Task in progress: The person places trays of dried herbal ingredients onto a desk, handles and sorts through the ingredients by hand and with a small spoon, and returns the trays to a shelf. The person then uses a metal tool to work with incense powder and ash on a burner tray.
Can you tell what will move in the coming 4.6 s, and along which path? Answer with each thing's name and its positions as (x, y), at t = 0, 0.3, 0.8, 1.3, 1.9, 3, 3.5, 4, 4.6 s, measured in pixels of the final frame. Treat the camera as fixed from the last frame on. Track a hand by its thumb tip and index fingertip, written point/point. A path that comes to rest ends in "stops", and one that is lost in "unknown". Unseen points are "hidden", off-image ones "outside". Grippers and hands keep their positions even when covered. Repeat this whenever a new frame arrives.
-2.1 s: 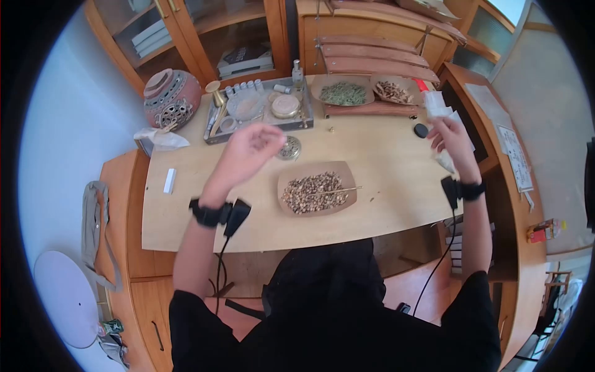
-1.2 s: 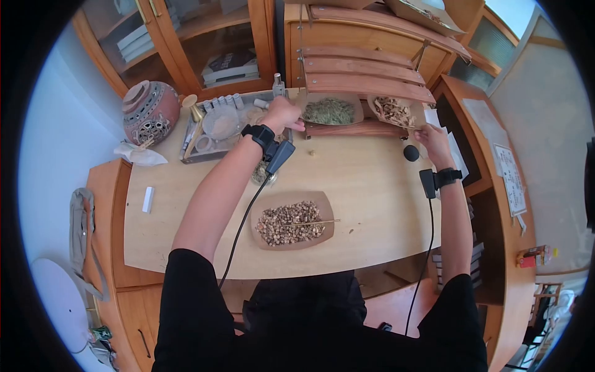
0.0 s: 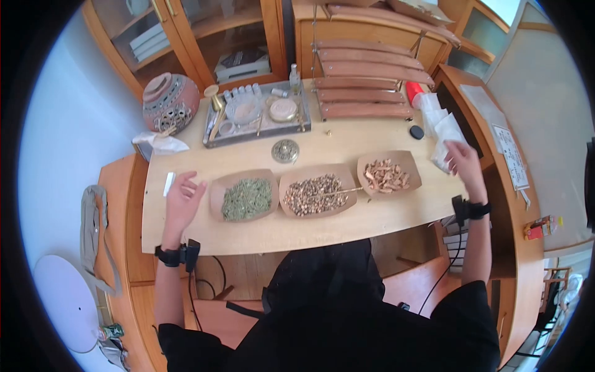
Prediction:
paper tray of green dried herbs: (244, 197) (244, 197) (244, 197) (244, 197) (244, 197) (249, 213) (249, 220) stops
paper tray of black dried strips: outside outside outside (189, 113) (184, 214) (188, 210) stops
paper tray of brown bits with white spoon: (420, 9) (420, 9) (411, 5) (463, 90) (444, 170) (436, 166) stops
paper tray of chopped brown root pieces: (317, 192) (317, 192) (317, 192) (317, 192) (317, 192) (320, 208) (319, 217) stops
long thin brass spoon: (337, 192) (337, 192) (337, 192) (337, 192) (337, 192) (337, 192) (341, 214) (336, 211) (363, 216)
left hand: (204, 184)/(195, 175) (256, 44)/(246, 39) outside/(299, 0) (149, 125)/(160, 119) (159, 222)/(162, 216) (256, 242)/(260, 236) (296, 246)/(296, 234) (297, 243)/(300, 237) (278, 245)/(282, 236)
right hand: (448, 142)/(444, 145) (494, 34)/(487, 41) (444, 11)/(437, 17) (499, 104)/(492, 106) (466, 176)/(461, 177) (337, 235)/(329, 228) (366, 208)/(373, 199) (362, 206)/(367, 200) (365, 214)/(357, 209)

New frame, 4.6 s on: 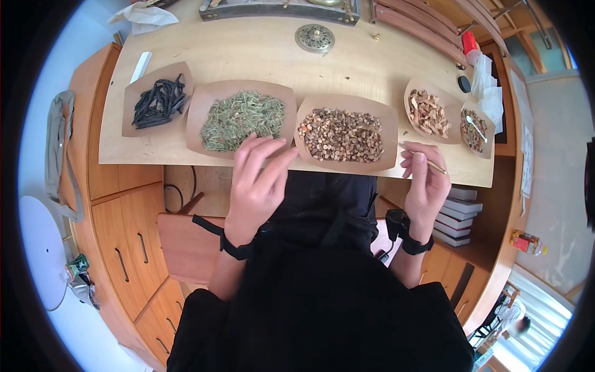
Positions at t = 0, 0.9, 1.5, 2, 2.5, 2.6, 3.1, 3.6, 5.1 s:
long thin brass spoon: (416, 156) (402, 171) (367, 173) (380, 165) (385, 169) (373, 168) (394, 165) (368, 165) (393, 156)
left hand: (282, 162)/(294, 151) (301, 169)/(314, 165) (300, 171)/(314, 165) (305, 169)/(314, 164) (334, 182)/(328, 140) (343, 188)/(338, 140) (325, 179)/(323, 136) (312, 168)/(324, 147) (332, 172)/(331, 133)
right hand: (415, 153)/(405, 143) (405, 176)/(400, 168) (380, 174)/(369, 168) (394, 175)/(383, 165) (397, 172)/(387, 164) (386, 170)/(377, 161) (406, 175)/(396, 165) (380, 167)/(370, 157) (404, 165)/(396, 156)

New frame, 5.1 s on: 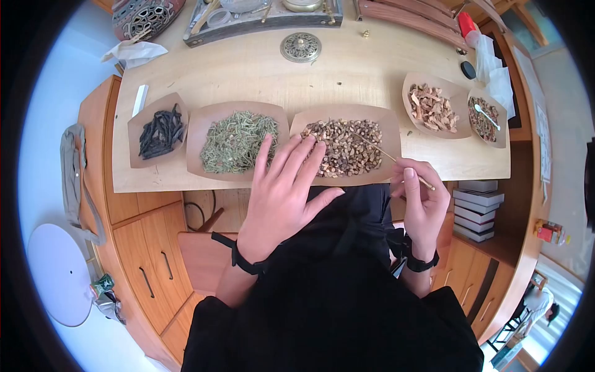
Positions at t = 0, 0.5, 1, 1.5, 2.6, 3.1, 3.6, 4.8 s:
long thin brass spoon: (395, 161) (380, 165) (382, 171) (378, 165) (382, 167) (381, 163) (412, 168) (384, 178)
left hand: (331, 186)/(323, 146) (341, 186)/(325, 133) (312, 133)/(326, 122) (286, 107)/(335, 116) (313, 106)/(332, 111) (308, 113)/(333, 115) (328, 135)/(340, 119) (304, 124)/(331, 119)
right hand: (406, 170)/(397, 162) (396, 172)/(385, 160) (397, 176)/(386, 169) (399, 172)/(385, 162) (393, 171)/(382, 161) (401, 172)/(389, 160) (426, 175)/(416, 167) (396, 178)/(383, 171)

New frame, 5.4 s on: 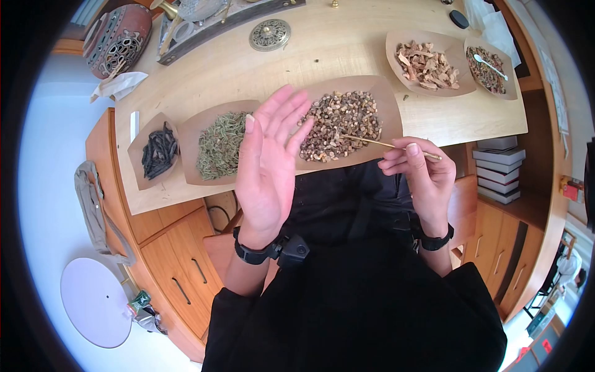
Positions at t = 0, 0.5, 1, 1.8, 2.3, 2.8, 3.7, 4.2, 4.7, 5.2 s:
long thin brass spoon: (390, 146) (381, 152) (370, 163) (379, 169) (371, 183) (372, 186) (387, 164) (380, 167) (379, 148) (370, 159)
left hand: (239, 117)/(290, 88) (270, 107)/(327, 88) (263, 116)/(322, 83) (248, 122)/(316, 75) (241, 123)/(311, 76) (239, 125)/(309, 76) (323, 175)/(324, 151) (309, 170)/(314, 159) (307, 174)/(311, 166) (306, 175)/(311, 167)
right hand: (409, 145)/(392, 138) (413, 154)/(392, 148) (401, 165)/(379, 160) (413, 188)/(393, 178) (406, 196)/(389, 191) (404, 196)/(388, 194) (403, 173)/(392, 169) (395, 171)/(386, 165) (385, 158)/(375, 148) (383, 169)/(373, 162)

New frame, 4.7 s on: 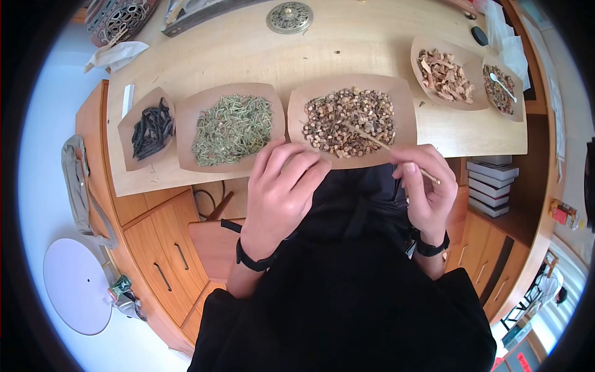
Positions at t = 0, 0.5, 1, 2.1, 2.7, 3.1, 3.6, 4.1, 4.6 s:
long thin brass spoon: (396, 153) (385, 163) (390, 161) (369, 152) (386, 130) (377, 151) (383, 174) (377, 168) (395, 138)
left hand: (316, 170)/(322, 163) (315, 172)/(322, 164) (316, 171)/(324, 162) (315, 169)/(322, 160) (313, 169)/(322, 158) (313, 169)/(323, 158) (313, 170)/(324, 159) (314, 171)/(323, 161) (329, 169)/(338, 163)
right hand: (401, 164)/(392, 152) (398, 175)/(389, 167) (405, 170)/(397, 163) (380, 169)/(373, 153) (395, 147)/(386, 130) (387, 168)/(379, 152) (390, 192)/(384, 178) (389, 186)/(382, 174) (403, 150)/(394, 134)

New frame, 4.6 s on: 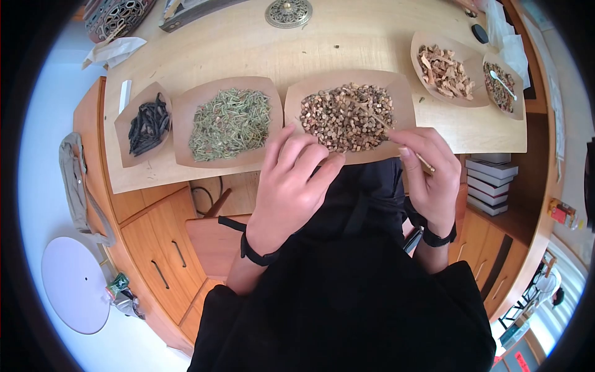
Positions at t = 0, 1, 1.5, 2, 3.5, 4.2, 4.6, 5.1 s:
long thin brass spoon: (395, 133) (407, 189) (395, 150) (403, 138) (411, 139) (427, 138) (422, 161) (434, 184)
left hand: (328, 164)/(337, 158) (327, 166)/(339, 160) (325, 169)/(338, 160) (341, 166)/(350, 159) unknown
right hand: (403, 145)/(394, 129) (414, 203)/(408, 195) (401, 163)/(393, 151) (411, 149)/(401, 136) (415, 149)/(409, 140) (431, 156)/(426, 143) (427, 175)/(423, 165) (437, 194)/(432, 188)

